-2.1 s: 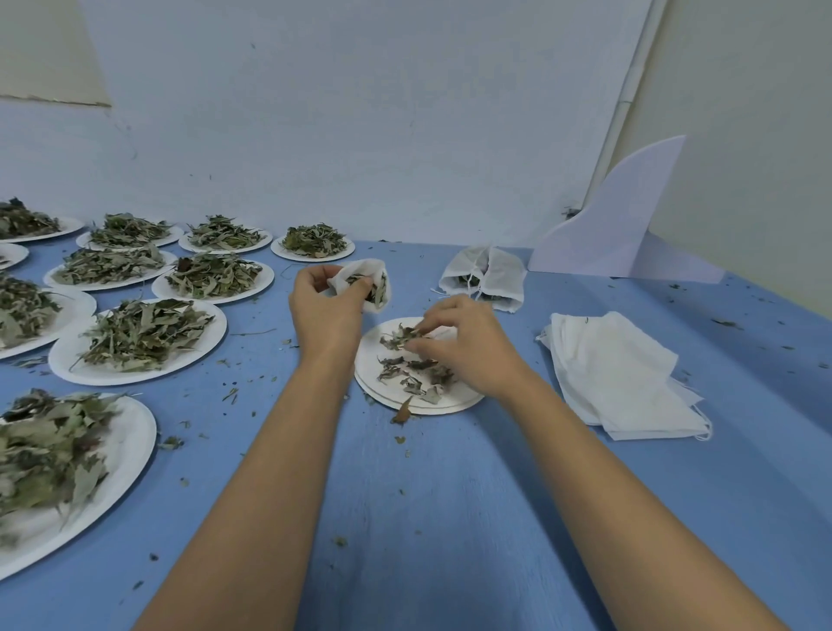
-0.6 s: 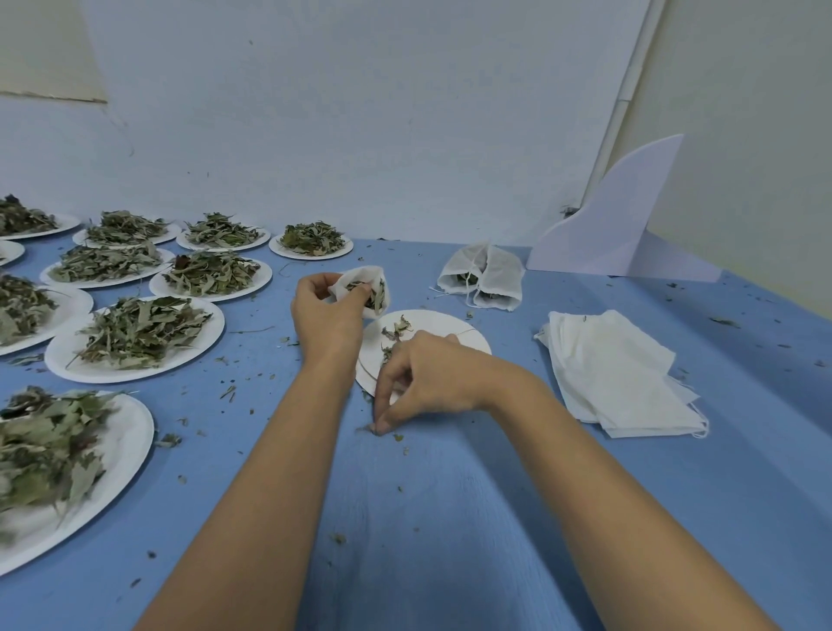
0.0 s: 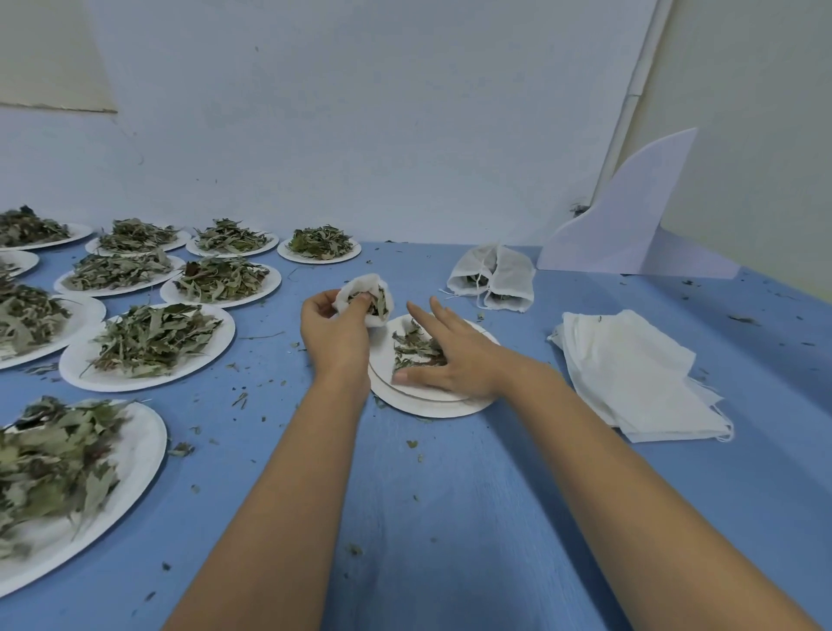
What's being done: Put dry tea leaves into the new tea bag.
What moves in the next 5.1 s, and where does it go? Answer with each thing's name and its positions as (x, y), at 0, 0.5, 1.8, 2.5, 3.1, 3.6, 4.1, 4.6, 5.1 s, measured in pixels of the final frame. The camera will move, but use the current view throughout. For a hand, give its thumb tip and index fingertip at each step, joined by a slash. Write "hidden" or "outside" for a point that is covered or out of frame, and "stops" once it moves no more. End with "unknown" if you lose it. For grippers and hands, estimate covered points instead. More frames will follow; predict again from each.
white drawstring tea bag: (368, 298) (363, 297) (369, 303) (373, 305) (417, 292) (417, 301) (415, 303) (400, 289) (404, 284)
small bunch of dry tea leaves: (416, 347) (414, 348) (410, 350) (442, 355) (445, 358) (438, 358) (423, 368) (420, 361) (430, 328)
left hand: (362, 291)/(340, 291) (355, 292)/(333, 290) (361, 297)/(341, 292) (366, 298)/(348, 296) (399, 293)/(393, 296) (390, 294)/(386, 294) (387, 300)/(383, 300) (384, 297)/(371, 292) (390, 287)/(386, 284)
right hand: (391, 375)/(404, 299) (397, 355)/(403, 343) (422, 350)/(421, 350) (485, 301)/(478, 329) (457, 384)/(451, 337) (455, 369)/(443, 314) (439, 367)/(417, 356) (443, 351)/(429, 351) (423, 332)/(420, 319)

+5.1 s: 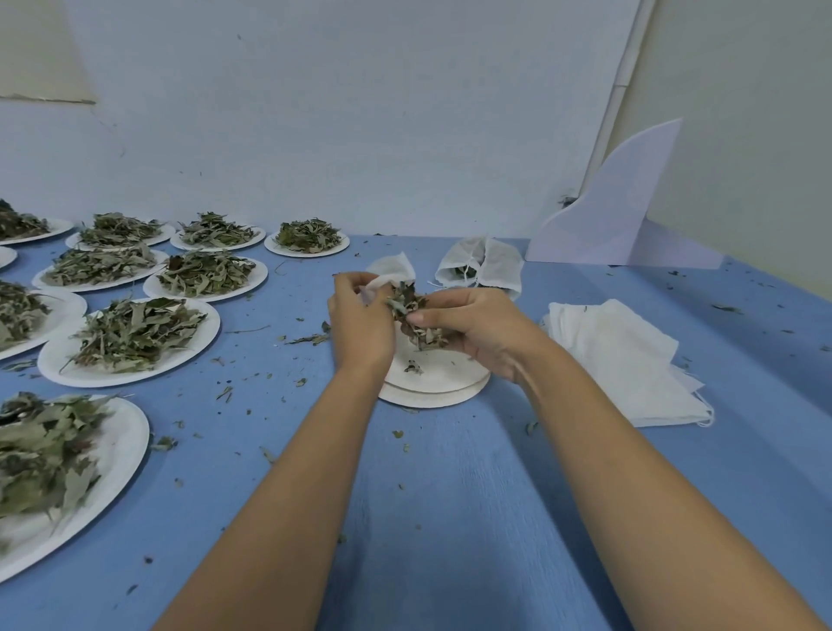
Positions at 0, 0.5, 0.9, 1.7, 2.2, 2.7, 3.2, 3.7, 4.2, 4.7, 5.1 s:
white drawstring tea bag: (390, 276) (409, 275) (414, 273) (381, 263) (391, 267) (387, 271) (417, 288) (403, 283) (407, 288) (376, 294) (397, 295)
small bunch of dry tea leaves: (416, 319) (442, 325) (457, 320) (420, 298) (413, 298) (391, 307) (417, 308) (408, 317) (402, 312) (383, 305) (396, 297)
left hand: (375, 278)/(372, 275) (426, 300)/(432, 298) (462, 313)/(444, 302) (423, 305)/(409, 290) (414, 300)/(397, 291) (377, 293)/(369, 285) (413, 283)/(401, 295) (401, 301)/(386, 297) (411, 302)/(386, 298) (374, 285)/(347, 292) (378, 287)/(367, 286)
right hand: (408, 323)/(405, 310) (442, 316)/(437, 308) (453, 312)/(447, 299) (438, 303)/(419, 299) (437, 292)/(434, 285) (414, 298)/(407, 298) (439, 300)/(433, 298) (426, 300)/(424, 299) (422, 309)/(419, 304) (404, 366)/(405, 340) (435, 348)/(413, 352)

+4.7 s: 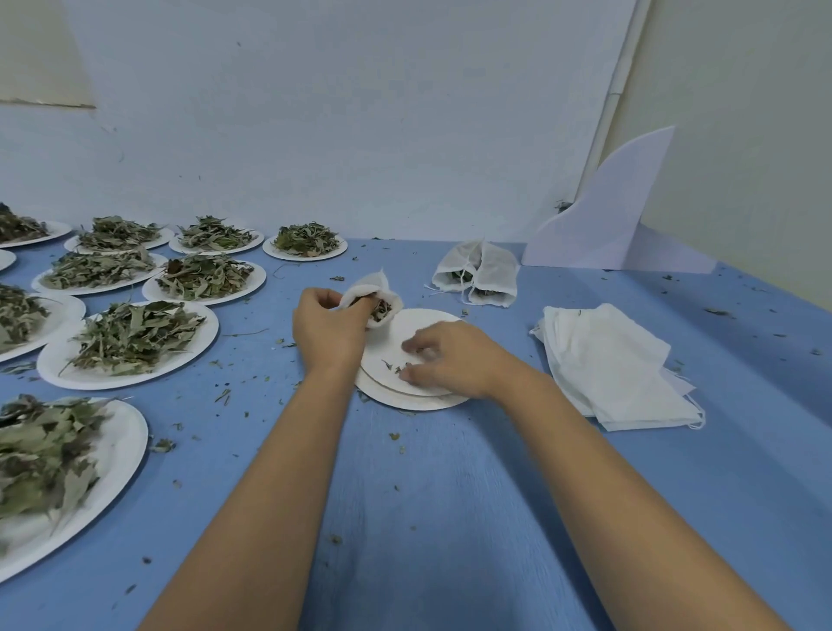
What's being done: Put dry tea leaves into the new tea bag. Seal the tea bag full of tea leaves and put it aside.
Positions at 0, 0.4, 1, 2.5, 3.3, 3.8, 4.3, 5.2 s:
white drawstring tea bag: (373, 298) (394, 299) (437, 308) (418, 299) (409, 304) (374, 301) (370, 297) (407, 298)
small bunch of dry tea leaves: (380, 308) (393, 301) hidden hidden hidden (373, 303) (367, 299) (410, 302)
left hand: (372, 289)/(344, 296) (376, 291)/(364, 290) (436, 313)/(435, 309) (414, 316)/(417, 316) (407, 309)/(403, 301) (356, 297)/(354, 288) (350, 292)/(344, 284) (400, 290)/(400, 285)
right hand: (401, 369)/(401, 343) (432, 351)/(409, 355) (447, 306)/(437, 295) (421, 330)/(425, 309) (418, 311)/(423, 289) (426, 377)/(449, 374) (405, 341)/(384, 335) (419, 304)/(413, 297)

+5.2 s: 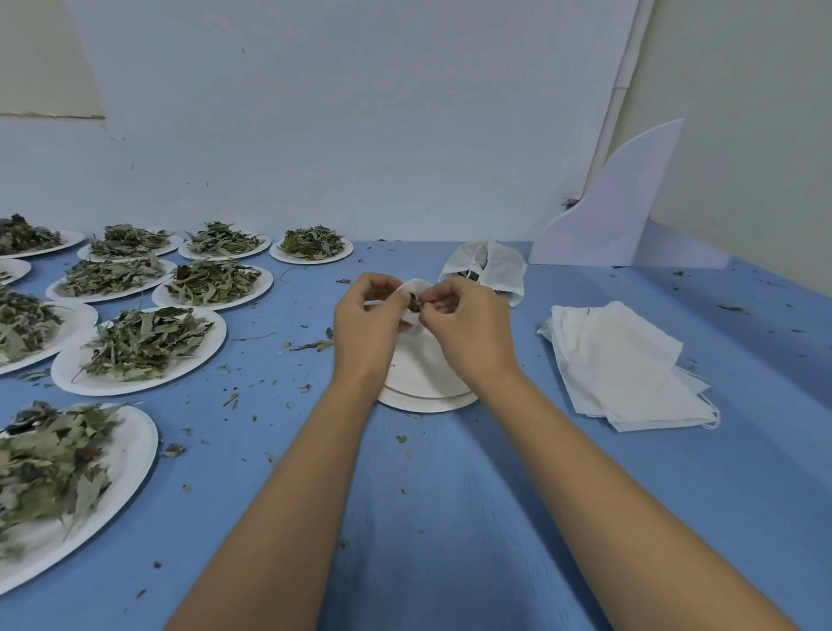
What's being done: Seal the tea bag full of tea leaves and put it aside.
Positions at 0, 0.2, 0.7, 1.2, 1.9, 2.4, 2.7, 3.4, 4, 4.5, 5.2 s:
white drawstring tea bag: (412, 299) (436, 304) (431, 306) (413, 299) (429, 298) (425, 296) (425, 275) (432, 292) (482, 219) (482, 242) (482, 251)
left hand: (404, 292)/(404, 287) (431, 301)/(439, 294) (427, 312)/(426, 299) (413, 298)/(404, 292) (418, 305)/(418, 295) (391, 299)/(392, 285) (401, 297)/(414, 275) (412, 299)/(403, 261) (461, 232)/(471, 207) (447, 252)/(463, 229) (362, 302)/(372, 301)
right hand: (424, 306)/(418, 298) (438, 295)/(446, 287) (439, 302)/(442, 293) (428, 305)/(416, 301) (430, 305)/(433, 300) (445, 299)/(447, 277) (447, 297)/(432, 276) (463, 298)/(448, 269) (499, 235)/(491, 212) (489, 252)/(489, 242) (481, 330)/(477, 335)

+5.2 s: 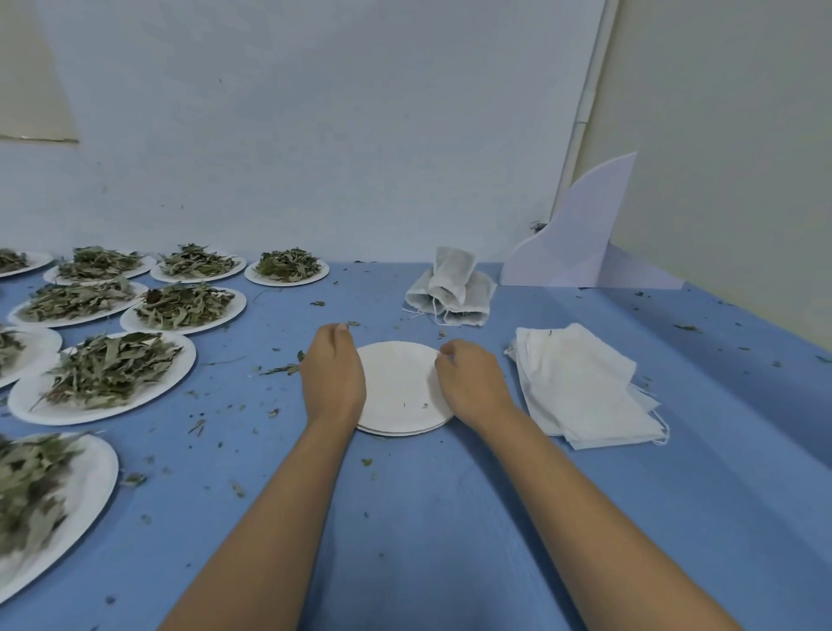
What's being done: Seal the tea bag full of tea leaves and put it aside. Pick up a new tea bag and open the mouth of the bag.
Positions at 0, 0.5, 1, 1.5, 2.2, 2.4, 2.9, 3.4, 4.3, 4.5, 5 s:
white drawstring tea bag: (581, 368) (593, 370) (514, 346) (409, 291) (401, 329) (402, 330) (403, 326) (407, 328) (394, 325) stops
left hand: (332, 326)/(343, 325) (507, 369)/(519, 386) (477, 328)/(483, 330) (339, 298)/(325, 269) (375, 323)/(379, 325) (382, 326)/(382, 330) (372, 345)/(365, 320) (394, 335)/(392, 328) (386, 309)/(375, 319) (392, 327)/(371, 315) (380, 324)/(374, 325)
right hand: (449, 353)/(446, 356) (550, 330)/(551, 317) (549, 321)/(555, 294) (459, 281)/(457, 277) (413, 332)/(408, 301) (407, 328)/(406, 307) (434, 340)/(441, 312) (414, 334)/(422, 334) (394, 318)/(402, 317) (393, 335)/(400, 330) (395, 324)/(393, 305)

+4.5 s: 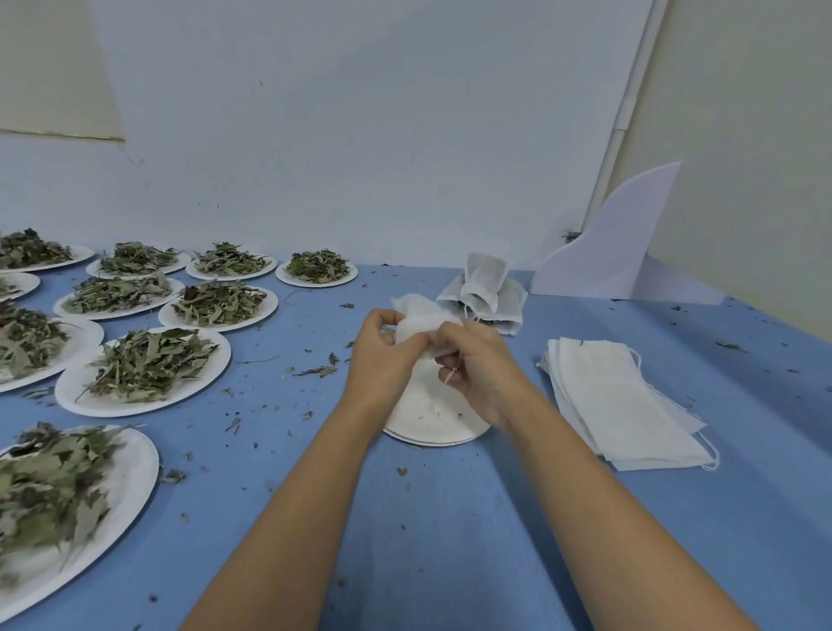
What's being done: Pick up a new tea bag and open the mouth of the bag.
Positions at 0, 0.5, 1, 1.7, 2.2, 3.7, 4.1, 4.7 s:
white drawstring tea bag: (424, 320) (426, 325) (427, 321) (429, 329) (373, 282) (431, 284) (433, 280) (437, 275)
paper plate of dry leaves: (317, 269) (317, 269) (317, 269) (317, 269) (317, 269) (341, 306) (355, 307) (376, 308)
left hand: (429, 334)/(408, 321) (417, 330)/(410, 331) (404, 338)/(408, 312) (402, 343)/(399, 313) (362, 295)/(371, 277) (291, 306)/(301, 302) unknown
right hand: (430, 342)/(438, 338) (433, 331)/(431, 311) (450, 332)/(444, 317) (454, 341)/(446, 319) (401, 299)/(385, 270) (439, 307)/(430, 304) unknown

